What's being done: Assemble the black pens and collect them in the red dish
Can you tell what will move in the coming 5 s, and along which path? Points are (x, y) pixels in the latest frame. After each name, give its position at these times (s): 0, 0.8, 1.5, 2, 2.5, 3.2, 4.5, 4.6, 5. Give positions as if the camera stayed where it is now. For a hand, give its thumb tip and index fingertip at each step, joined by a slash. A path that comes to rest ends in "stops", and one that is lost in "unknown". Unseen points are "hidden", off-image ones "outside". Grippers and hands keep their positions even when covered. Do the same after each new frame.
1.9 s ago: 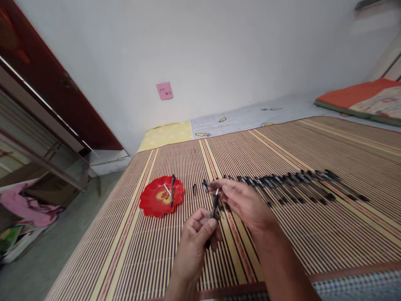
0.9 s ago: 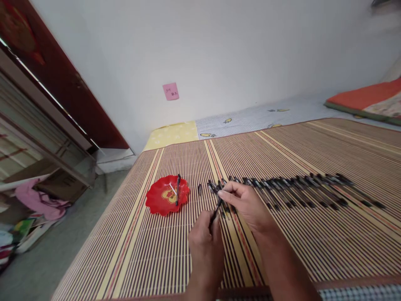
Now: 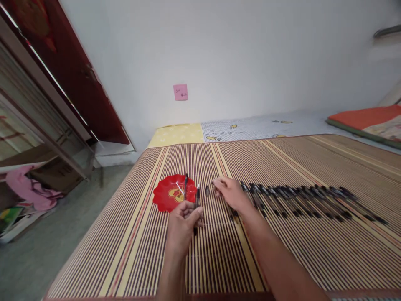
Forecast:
black pen: (197, 207) (214, 215) (221, 215) (178, 187) (181, 187) (185, 189) stops
black pen: hidden hidden hidden hidden (238, 203) (231, 199) (215, 209) (216, 208) (231, 211)
clear and black pen cap: (207, 191) (232, 186) (224, 195) hidden hidden hidden hidden hidden hidden
thin black ink refill: hidden hidden hidden hidden hidden hidden (228, 200) (231, 198) (248, 177)
left hand: (206, 209)/(200, 212) (217, 214)/(213, 219) (225, 215)/(222, 219) (181, 185)/(179, 189) unknown
right hand: (213, 182)/(211, 188) (233, 185)/(231, 182) (220, 199)/(225, 201) (234, 185)/(230, 190) (254, 178)/(250, 183) (263, 176)/(258, 181) (230, 207)/(231, 211) (230, 200)/(232, 206) (245, 181)/(248, 182)

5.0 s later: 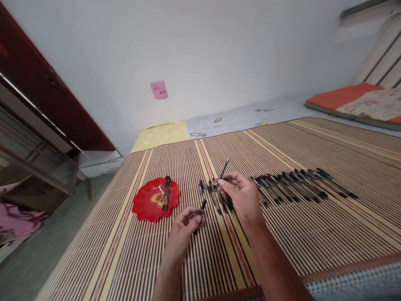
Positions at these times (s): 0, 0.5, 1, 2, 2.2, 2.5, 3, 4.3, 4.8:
black pen: (200, 216) (202, 216) (203, 217) (205, 214) (201, 215) (198, 216) (202, 218) (208, 214) (206, 214)
thin black ink refill: (222, 175) (220, 175) (220, 177) (216, 181) (207, 186) (202, 192) hidden hidden hidden
left hand: (202, 216)/(202, 213) (204, 218)/(204, 215) (203, 217)/(203, 214) (203, 219)/(202, 213) (200, 215)/(200, 210) (200, 215)/(200, 212) (205, 218)/(203, 214) (214, 215)/(210, 215) (213, 215)/(213, 216)
right hand: (218, 180)/(223, 179) (215, 182)/(219, 182) (215, 186)/(216, 178) (212, 191)/(210, 189) (206, 197)/(200, 194) (212, 190)/(203, 183) (211, 193)/(208, 194) (211, 187)/(211, 193) (209, 191)/(209, 197)

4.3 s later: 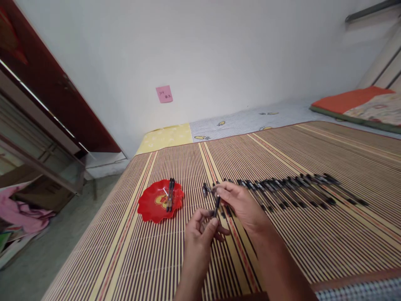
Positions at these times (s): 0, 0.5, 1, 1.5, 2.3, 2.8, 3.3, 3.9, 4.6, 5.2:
black pen: (214, 216) (212, 216) (160, 199) (183, 209) (180, 211) (175, 211) (197, 215) (209, 218) (208, 215) (183, 211)
clear and black pen cap: (205, 190) (205, 190) (205, 190) (205, 190) (202, 188) (201, 191) (218, 191) (221, 186) (215, 195) hidden
left hand: (219, 217)/(215, 218) (218, 217)/(218, 218) (167, 194)/(161, 194) (183, 204)/(180, 201) (183, 206)/(180, 204) (179, 206)/(177, 204) (200, 215)/(198, 212) (211, 220)/(209, 217) (208, 219)/(207, 215) (187, 210)/(185, 210)
right hand: (216, 190)/(216, 196) (214, 193)/(214, 199) (222, 182)/(218, 188) (217, 189)/(213, 189) (202, 194)/(200, 195) (203, 199)/(202, 199) (221, 185)/(220, 181) (226, 181)/(225, 177) (217, 191)/(215, 186) (216, 189)/(213, 187)

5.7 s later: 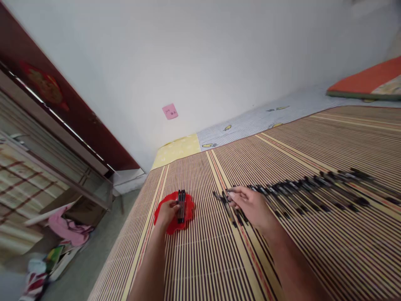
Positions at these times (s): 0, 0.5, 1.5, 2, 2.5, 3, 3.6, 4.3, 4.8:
black pen: (229, 212) (229, 212) (216, 218) (198, 223) (195, 221) (185, 221) (185, 219) (196, 218) (192, 217)
thin black ink refill: hidden hidden hidden (221, 215) (210, 224) (197, 224) (197, 224) (207, 225) (206, 227)
left hand: (184, 204)/(181, 205) (183, 198)/(183, 197) (215, 229)/(214, 229) (200, 220)/(201, 220) (207, 220)/(205, 225) (196, 217)/(196, 222) (195, 218)/(196, 220) (210, 224)/(209, 225) (206, 226)/(205, 226)
right hand: (230, 193)/(227, 191) (244, 185)/(241, 186) (241, 187)/(238, 189) (219, 218)/(221, 217) (210, 221)/(212, 225) (222, 195)/(220, 197) (218, 195)/(217, 199) (207, 205)/(211, 204) (206, 213)/(206, 210)

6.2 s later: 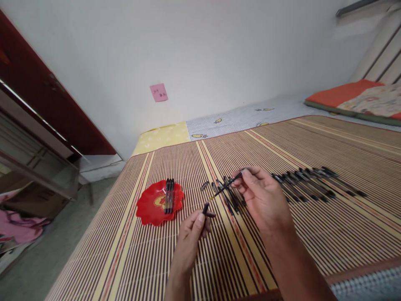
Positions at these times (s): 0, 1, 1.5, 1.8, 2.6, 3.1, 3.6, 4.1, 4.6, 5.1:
black pen: (204, 214) (204, 215) (202, 219) (202, 219) (202, 219) (203, 220) (203, 218) (193, 217) (184, 217) (186, 218)
thin black ink refill: (226, 186) (228, 188) (235, 190) (232, 189) (233, 189) (233, 189) (206, 203) hidden hidden hidden
left hand: (204, 213)/(214, 217) (204, 215)/(213, 214) (207, 218)/(213, 212) (207, 219)/(213, 212) (206, 220)/(211, 212) (208, 221)/(213, 214) (202, 215)/(212, 218) (194, 210)/(203, 211) (183, 208)/(189, 203) (185, 209)/(192, 205)
right hand: (241, 170)/(242, 172) (245, 171)/(245, 171) (250, 172)/(249, 171) (250, 171)/(249, 170) (249, 172)/(249, 171) (249, 173)/(248, 170) (207, 203)/(205, 204) (207, 185)/(203, 183) (208, 187)/(204, 189) (202, 199)/(197, 197)

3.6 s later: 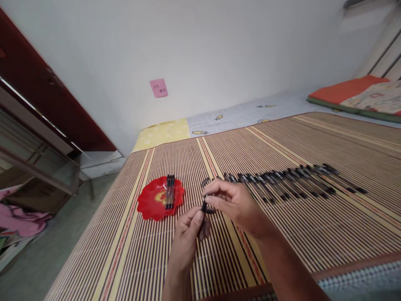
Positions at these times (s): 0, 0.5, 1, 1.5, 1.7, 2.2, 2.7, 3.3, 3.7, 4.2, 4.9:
black pen: (203, 213) (193, 213) (183, 213) (185, 214) (181, 213) (199, 214) (200, 210) (201, 210) (200, 209) (195, 211) (189, 209)
clear and black pen cap: (206, 181) (206, 181) (203, 185) (204, 187) (207, 207) hidden hidden hidden hidden hidden (208, 190)
left hand: (202, 210)/(212, 214) (193, 206)/(202, 207) (183, 204)/(189, 199) (185, 205)/(191, 201) (182, 204)/(186, 199) (200, 209)/(204, 204) (203, 210)/(204, 207) (205, 210)/(204, 209) (204, 209)/(204, 208) (201, 209)/(201, 204) (191, 207)/(192, 206)
right hand: (206, 198)/(205, 199) (207, 181)/(203, 179) (208, 183)/(204, 185) (202, 195)/(197, 193) (210, 209)/(206, 208) (203, 196)/(198, 192) (204, 195)/(199, 192) (202, 197)/(204, 198) (201, 196)/(202, 200) (200, 192)/(203, 198) (210, 190)/(210, 188)

